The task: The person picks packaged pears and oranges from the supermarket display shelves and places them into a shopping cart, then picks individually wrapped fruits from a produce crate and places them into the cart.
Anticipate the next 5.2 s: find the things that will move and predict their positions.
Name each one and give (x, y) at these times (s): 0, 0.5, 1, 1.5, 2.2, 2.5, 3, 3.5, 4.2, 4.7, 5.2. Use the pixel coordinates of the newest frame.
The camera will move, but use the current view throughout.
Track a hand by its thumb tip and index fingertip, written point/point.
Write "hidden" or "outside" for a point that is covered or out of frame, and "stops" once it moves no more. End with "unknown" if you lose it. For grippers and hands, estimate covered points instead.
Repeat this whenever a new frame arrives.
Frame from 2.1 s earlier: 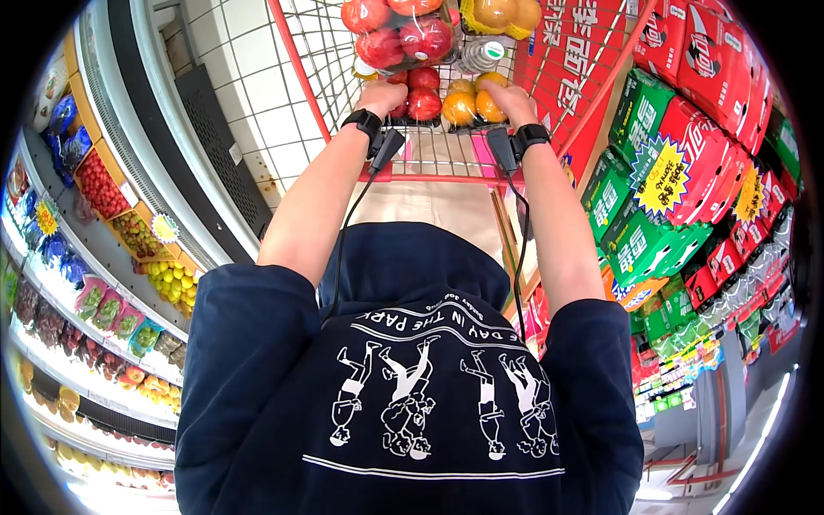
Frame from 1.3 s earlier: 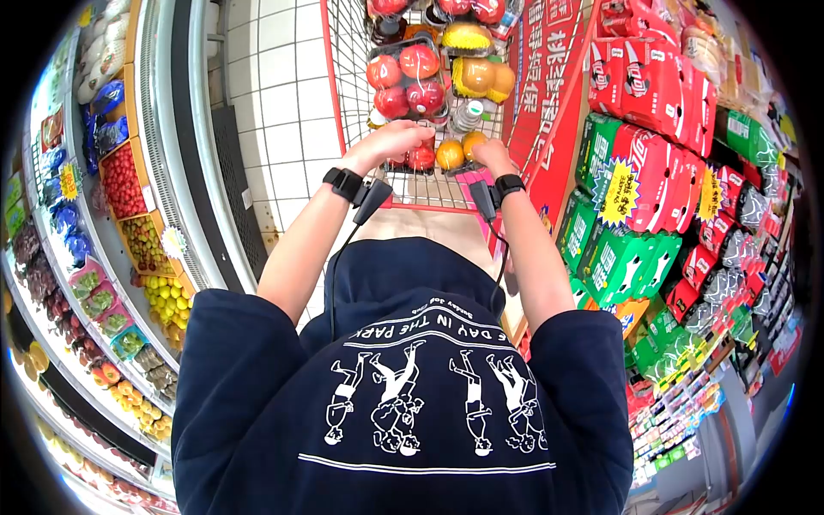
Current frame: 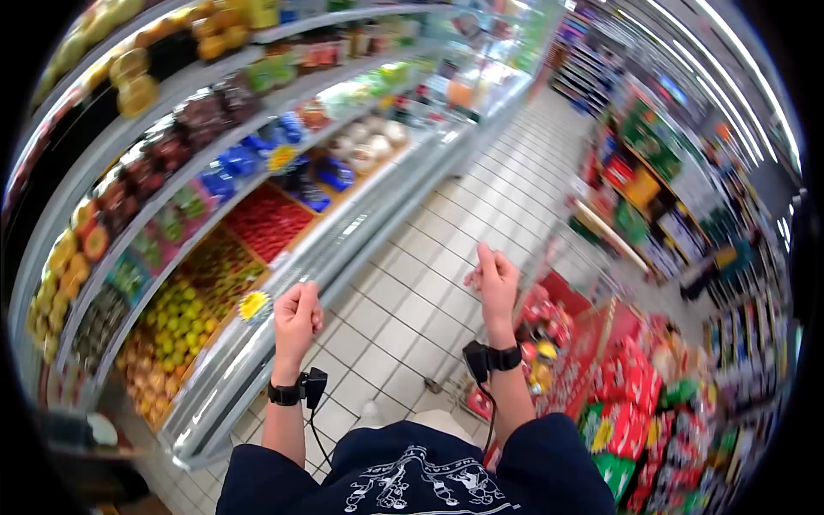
plastic-wrapped tray of four oranges: (219, 31) (219, 31) (219, 31) (219, 31) (217, 32) (216, 32) (241, 23) (372, 36) (600, 223) (585, 340) (543, 374)
left hand: (310, 285)/(313, 309) (260, 241)/(266, 265) (267, 121)/(269, 129) (207, 39)/(193, 46) (217, 33)/(199, 55) (215, 33)/(198, 47) (241, 32)/(209, 30) (363, 31)/(347, 10) (601, 217)/(604, 200) (606, 327)/(590, 328) (558, 369)/(543, 362)
right hand: (485, 244)/(482, 275) (419, 176)/(423, 202) (371, 98)/(375, 111) (253, 32)/(254, 37) (223, 29)/(228, 31) (221, 32)/(231, 27) (247, 33)/(258, 20) (376, 22)/outside (608, 223)/(619, 232) (607, 339)/(595, 343) (560, 378)/(553, 377)

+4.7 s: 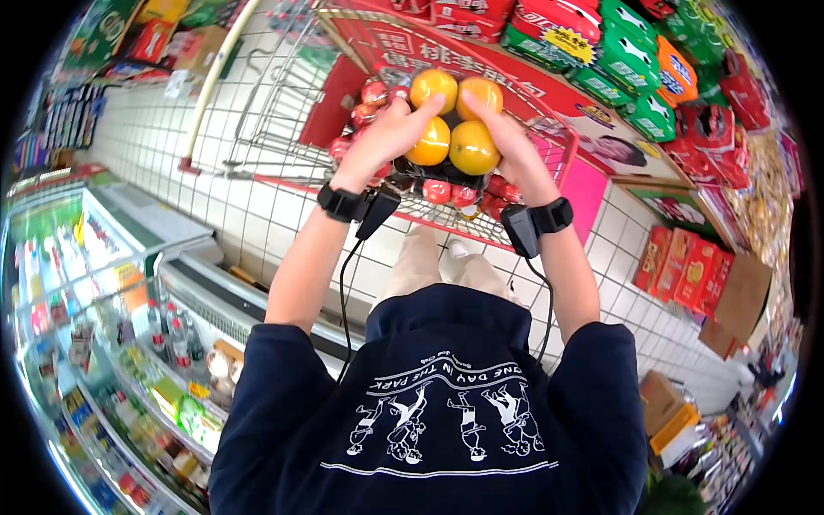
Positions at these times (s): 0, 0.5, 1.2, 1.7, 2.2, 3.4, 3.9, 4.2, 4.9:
plastic-wrapped tray of four oranges: (453, 122) (483, 148) (523, 155) (530, 151) (529, 155) (511, 159) (511, 159) hidden hidden
left hand: (436, 91)/(423, 103) (477, 127)/(460, 143) (522, 134)/(500, 140) (528, 141)/(512, 137) (522, 156)/(509, 135) (516, 161)/(512, 164) (441, 389)/(451, 385) (446, 486)/(455, 474) (570, 505)/(569, 499)
right hand: (468, 93)/(461, 100) (499, 133)/(491, 137) (541, 146)/(535, 151) (548, 147)/(552, 152) (544, 154)/(551, 156) (543, 141)/(539, 145) (490, 189)/(508, 219) (439, 377)/(474, 373) (444, 482)/(462, 471)

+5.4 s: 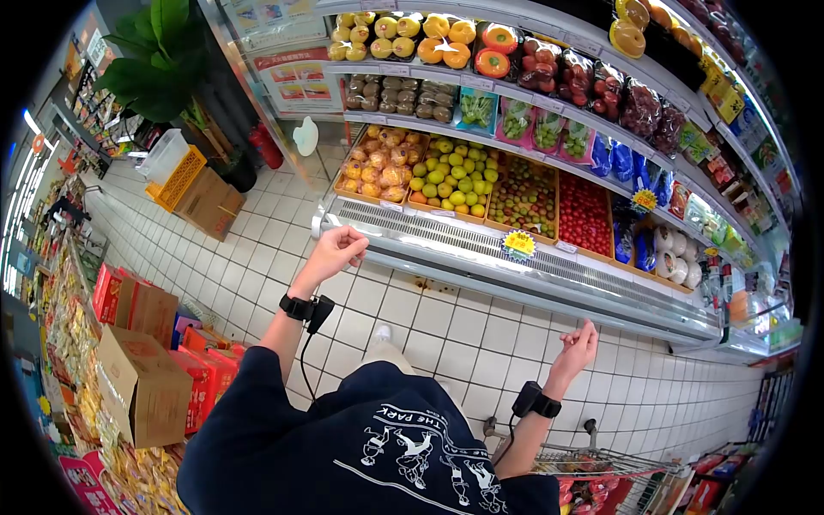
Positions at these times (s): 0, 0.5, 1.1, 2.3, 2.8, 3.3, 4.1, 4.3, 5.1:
individually wrapped yellow fruit: (394, 175) (394, 175) (394, 175) (394, 175) (394, 175) (395, 170) (400, 158) (401, 150) (426, 178)
left hand: (366, 241)/(364, 245) (316, 204)/(312, 215) (299, 202)/(300, 206) (361, 219)/(357, 212) (384, 185)/(378, 173) (392, 179)/(400, 165) (398, 161)/(401, 147) (399, 154)/(402, 139) (390, 182)/(392, 170)
right hand: (592, 325)/(585, 319) (516, 270)/(516, 268) (466, 238)/(463, 238) (509, 287)/(499, 292) (408, 209)/(406, 215) (391, 206)/(393, 213) (412, 182)/(414, 191) (414, 155)/(416, 165) (433, 166)/(426, 169)

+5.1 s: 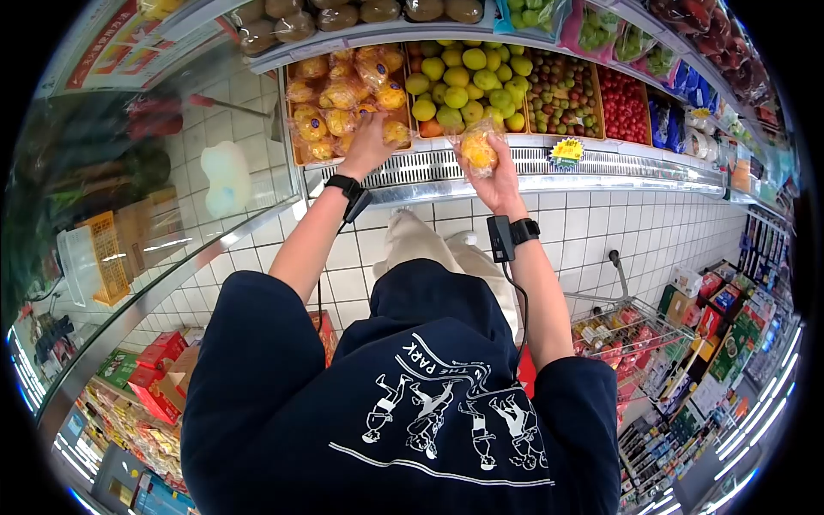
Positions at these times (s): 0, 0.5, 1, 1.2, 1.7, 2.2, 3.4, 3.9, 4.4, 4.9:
individually wrapped yellow fruit: (479, 151) (493, 194) (492, 195) (493, 193) (482, 184) (500, 188) (601, 361) (603, 391) (590, 401) (597, 390)
individually wrapped yellow fruit with blue sticker: (395, 133) (402, 133) (396, 130) (398, 132) (381, 128) (411, 139) (624, 352) (645, 363) (633, 388) (613, 393)
left hand: (394, 141)/(384, 114) (410, 145)/(403, 117) (403, 141)/(405, 121) (405, 141)/(407, 121) (380, 120)/(382, 106) (395, 122)/(416, 113) (631, 356)/(633, 344) (646, 368)/(648, 361) (631, 391)/(634, 391) (610, 397)/(612, 392)
right hand: (492, 135)/(473, 132) (501, 180)/(493, 177) (503, 182)/(495, 179) (500, 180)/(492, 178) (494, 167)/(476, 164) (520, 172)/(496, 167) (611, 365)/(609, 357) (611, 396)/(611, 389) (596, 407)/(595, 402) (601, 389)/(597, 394)

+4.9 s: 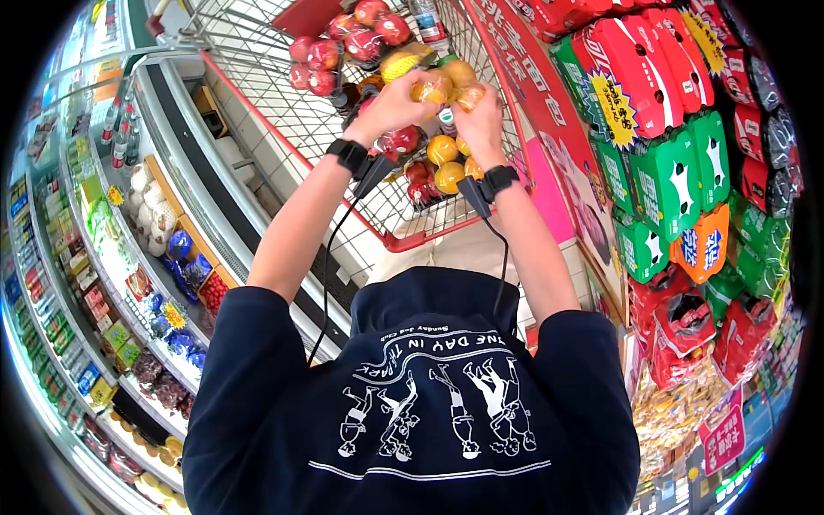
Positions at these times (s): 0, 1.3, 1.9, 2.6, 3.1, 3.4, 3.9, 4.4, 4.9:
left hand: (439, 107)/(436, 84) (421, 117)/(404, 92) (270, 311)/(278, 309) (381, 429)/(391, 425) (370, 434)/(378, 430) (366, 432)/(371, 428) (375, 429)/(379, 424) (360, 426)/(365, 425) (355, 421)/(360, 418)
right hand: (456, 103)/(482, 84) (472, 108)/(469, 96) (276, 179)/(282, 176) (278, 387)/(288, 385) (280, 390)/(285, 387) (282, 398)/(285, 394) (318, 412)/(321, 408) (350, 417)/(352, 410) (346, 414)/(349, 409)

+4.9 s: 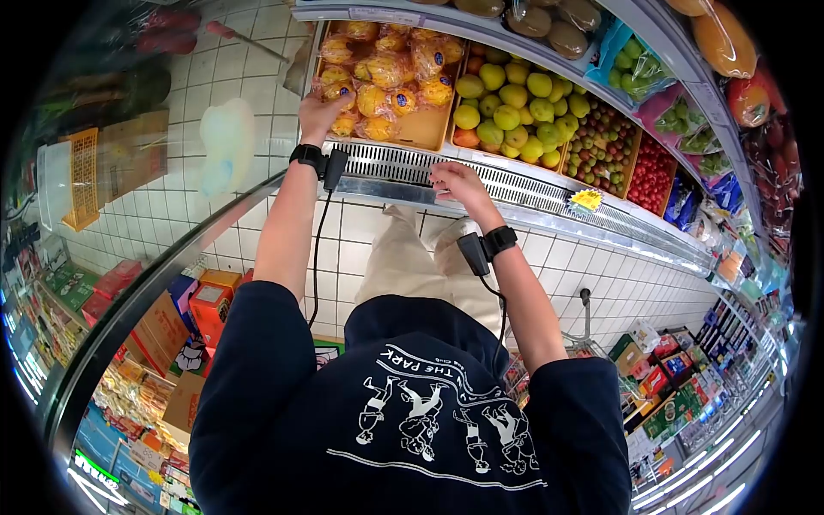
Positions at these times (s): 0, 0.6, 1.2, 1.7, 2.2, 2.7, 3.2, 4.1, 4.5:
individually wrapped yellow fruit with blue sticker: (336, 89) (321, 117) (316, 170) (311, 165) (309, 162) (340, 145) (447, 147) (555, 332) (593, 372)
individually wrapped yellow fruit: (377, 127) (377, 127) (376, 127) (383, 126) (383, 132) (441, 145) (593, 218) (582, 383) (558, 411)
left hand: (352, 94)/(339, 93) (313, 128)/(319, 105) (301, 174)/(311, 149) (292, 169)/(305, 145) (290, 160)/(307, 138) (309, 137)/(339, 122) (427, 125)/(458, 122) (568, 327)/(573, 318) (606, 370)/(602, 364)
right hand: (434, 170)/(431, 168) (402, 151)/(417, 137) (353, 135)/(372, 125) (376, 130)/(392, 136) (396, 136)/(406, 136) (464, 155)/(463, 161) (623, 225)/(607, 197) (596, 390)/(596, 382) (563, 419)/(568, 412)

